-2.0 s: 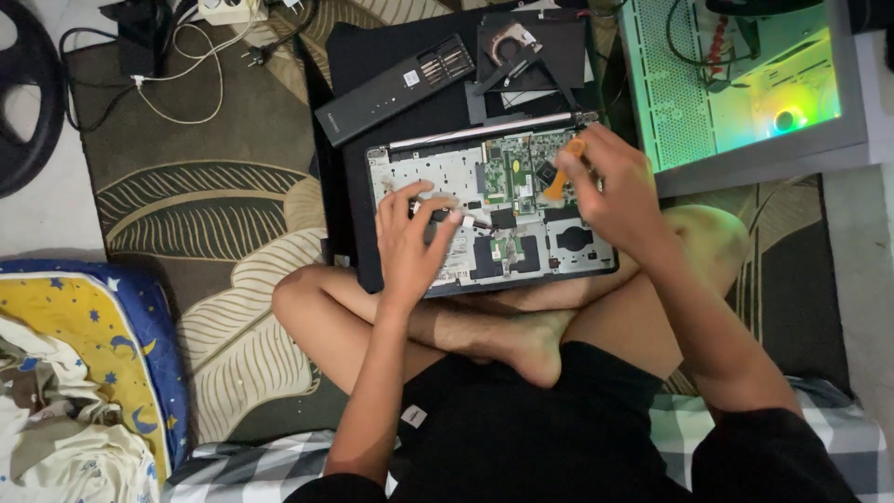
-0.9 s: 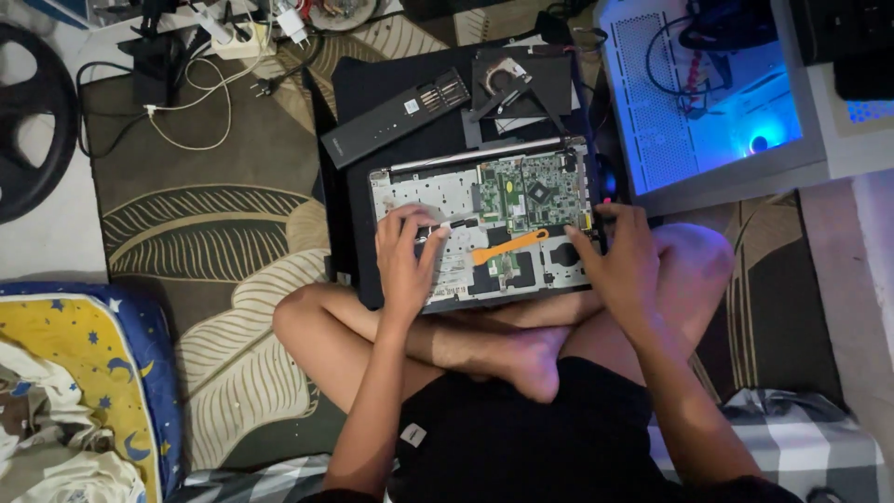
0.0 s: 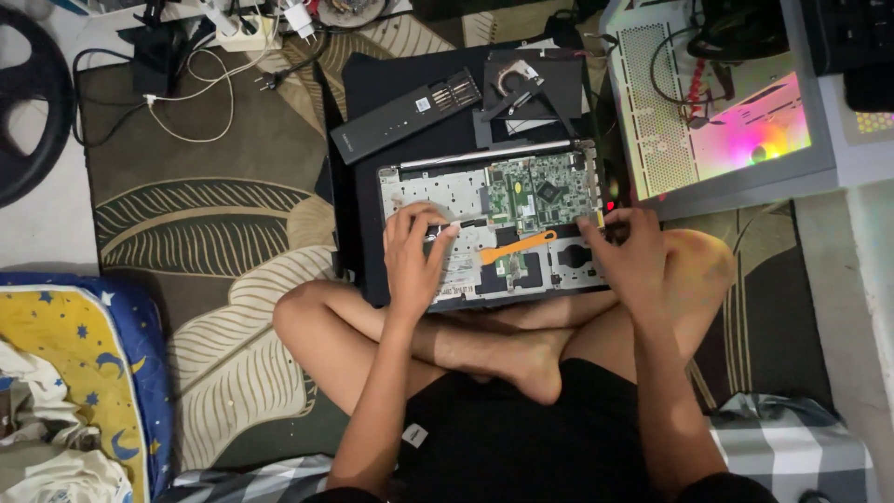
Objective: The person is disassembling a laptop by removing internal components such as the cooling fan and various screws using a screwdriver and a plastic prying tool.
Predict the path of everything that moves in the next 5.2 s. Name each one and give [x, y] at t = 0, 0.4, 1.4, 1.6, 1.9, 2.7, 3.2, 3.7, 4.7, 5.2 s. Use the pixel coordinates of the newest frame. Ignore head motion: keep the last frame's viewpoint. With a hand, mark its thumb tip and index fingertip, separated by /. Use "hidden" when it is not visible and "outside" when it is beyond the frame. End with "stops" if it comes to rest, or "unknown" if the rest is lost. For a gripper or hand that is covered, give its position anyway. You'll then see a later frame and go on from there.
laptop motherboard: [542, 193] [545, 189] [633, 86] [623, 108] [616, 113] [631, 119] [637, 129] [617, 134] hidden hidden
black and white screwdriver: [434, 231] [434, 231] [436, 229] [435, 229] [434, 228] [448, 247] [453, 263] [455, 265] [424, 249] [539, 309]
left hand: [459, 226]/[446, 229] [460, 229]/[446, 231] [457, 226]/[445, 230] [457, 225]/[445, 230] [456, 225]/[445, 230] [474, 249]/[457, 245] [477, 271]/[460, 258] [478, 271]/[462, 263] [443, 245]/[438, 242] [551, 328]/[564, 305]
right hand: [580, 224]/[607, 227] [568, 224]/[604, 188] [658, 134]/[645, 148] [642, 151]/[634, 160] [633, 152]/[628, 161] [635, 161]/[639, 163] [633, 178]/[637, 182] [626, 172]/[617, 182] [637, 222]/[642, 215] [548, 316]/[522, 270]

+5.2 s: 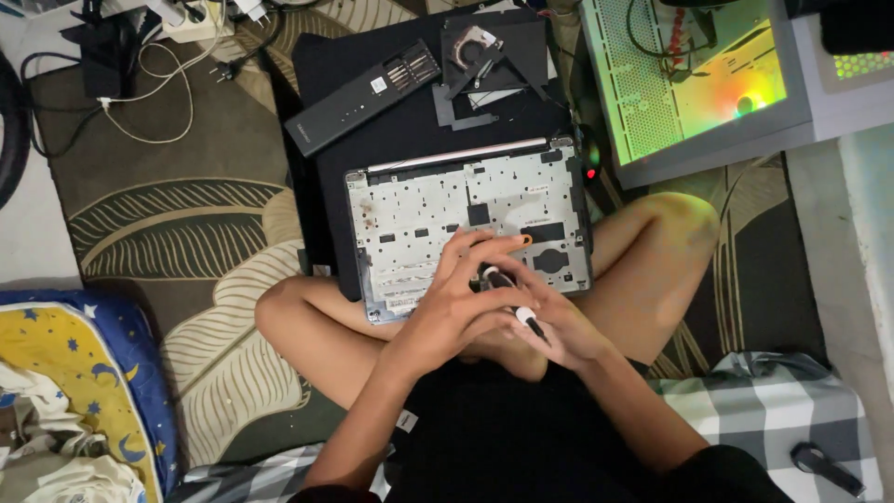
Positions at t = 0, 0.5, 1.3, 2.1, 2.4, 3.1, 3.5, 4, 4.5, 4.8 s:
black and white screwdriver: [514, 302] [610, 178] [625, 131] [595, 135] [600, 130] [593, 127] [605, 117] stops
left hand: [524, 326]/[537, 299] [442, 247]/[438, 208] [447, 242]/[446, 215] stops
right hand: [525, 306]/[498, 257] [620, 180]/[639, 145] [603, 137]/[677, 116] [570, 141]/[620, 112] [575, 142]/[630, 114] [570, 138]/[615, 103] [582, 135]/[633, 93] [582, 133]/[631, 93] [575, 131]/[626, 90] [581, 135]/[631, 95]

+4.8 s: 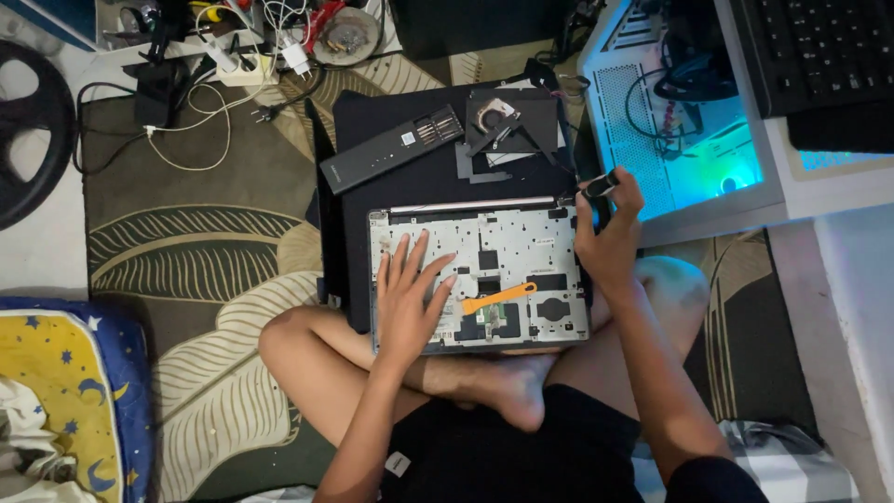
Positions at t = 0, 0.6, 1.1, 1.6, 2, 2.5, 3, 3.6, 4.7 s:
black and white screwdriver: [599, 184] [599, 182] [599, 178] [599, 178] [600, 182] [630, 179] [614, 177] [599, 178] [599, 180]
right hand: [580, 198]/[624, 168] [576, 194]/[625, 164] [578, 193]/[621, 159] [577, 193]/[623, 157] [564, 197]/[629, 158] [597, 191]/[675, 163] [586, 193]/[648, 159] [566, 193]/[623, 156] [579, 197]/[624, 160]

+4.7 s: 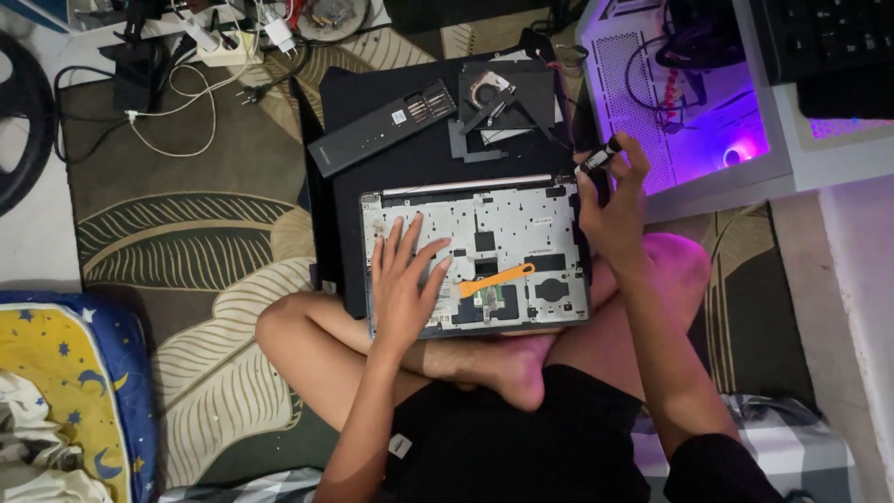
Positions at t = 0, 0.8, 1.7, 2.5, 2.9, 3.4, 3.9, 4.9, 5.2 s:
black and white screwdriver: [599, 158] [580, 181] [534, 198] [512, 214] [443, 170] [366, 172] [361, 179] stops
left hand: [449, 259]/[451, 244] [477, 241]/[481, 225] [399, 178]/[402, 169] [348, 144]/[334, 124] [458, 263]/[451, 234] stops
right hand: [579, 177]/[626, 136] [553, 196]/[617, 153] [508, 219]/[569, 171] [492, 242]/[531, 187] [427, 193]/[466, 137] [355, 199]/[365, 146] [355, 207]/[355, 162] [347, 206]/[341, 159] [352, 203]/[350, 159]

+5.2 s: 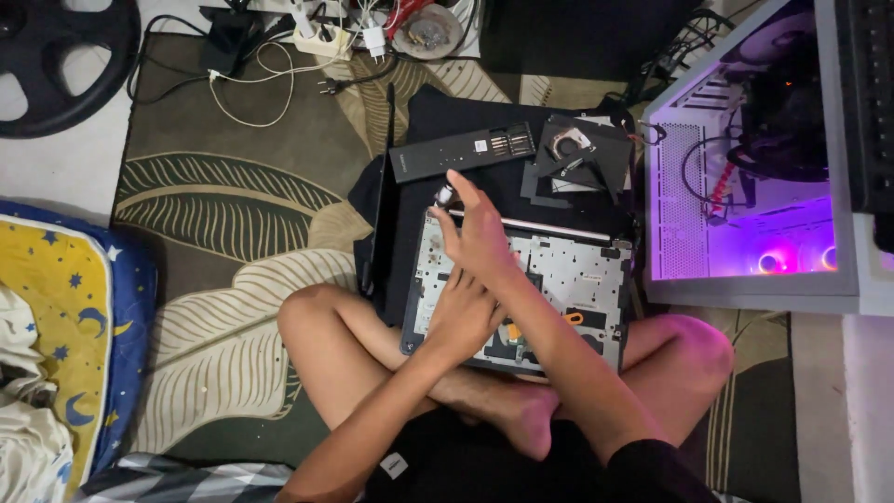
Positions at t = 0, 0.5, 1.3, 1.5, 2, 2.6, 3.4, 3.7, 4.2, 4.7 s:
black and white screwdriver: [447, 194] [443, 197] [445, 197] [443, 200] [441, 201] [448, 194] [448, 194] [443, 200] [487, 172] [581, 209]
left hand: [518, 297]/[514, 265] [517, 297]/[513, 267] [516, 299]/[512, 268] [515, 300]/[512, 268] [514, 299]/[511, 268] [519, 299]/[514, 265] [513, 300]/[511, 268] [514, 300]/[511, 268] [516, 297]/[510, 270] [486, 248]/[505, 247]
right hand: [432, 211]/[451, 172] [435, 212]/[446, 177] [429, 211]/[451, 172] [427, 213]/[444, 176] [427, 216]/[441, 181] [431, 207]/[451, 168] [432, 211]/[449, 172] [432, 212]/[439, 177] [464, 190]/[512, 149] [552, 217]/[622, 189]

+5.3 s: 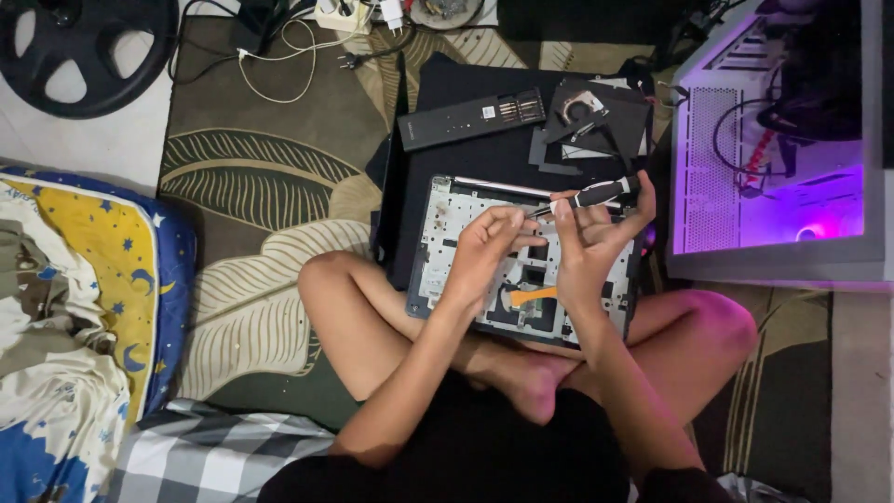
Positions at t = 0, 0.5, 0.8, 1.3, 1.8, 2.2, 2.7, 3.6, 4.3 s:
small orange brush: [542, 293] [542, 293] [542, 293] [538, 290] [523, 277] [462, 199] [469, 199] [666, 356] [625, 352]
black and white screwdriver: [594, 196] [603, 180] [576, 178] [571, 194] stops
left hand: [517, 217]/[527, 218] [437, 124]/[436, 120] [428, 132]/[431, 101] [435, 220]/[433, 212] [438, 315]/[433, 315] [467, 310]/[464, 308] [465, 308]/[460, 322] [402, 308]/[425, 301] [416, 300]/[425, 321]
right hand: [568, 204]/[648, 178] [587, 202]/[615, 174] [588, 193]/[582, 171] [544, 290]/[549, 264] [510, 276]/[512, 273] [444, 203]/[444, 210] [451, 197]/[456, 201] [709, 318]/[690, 323] [617, 332]/[615, 356]

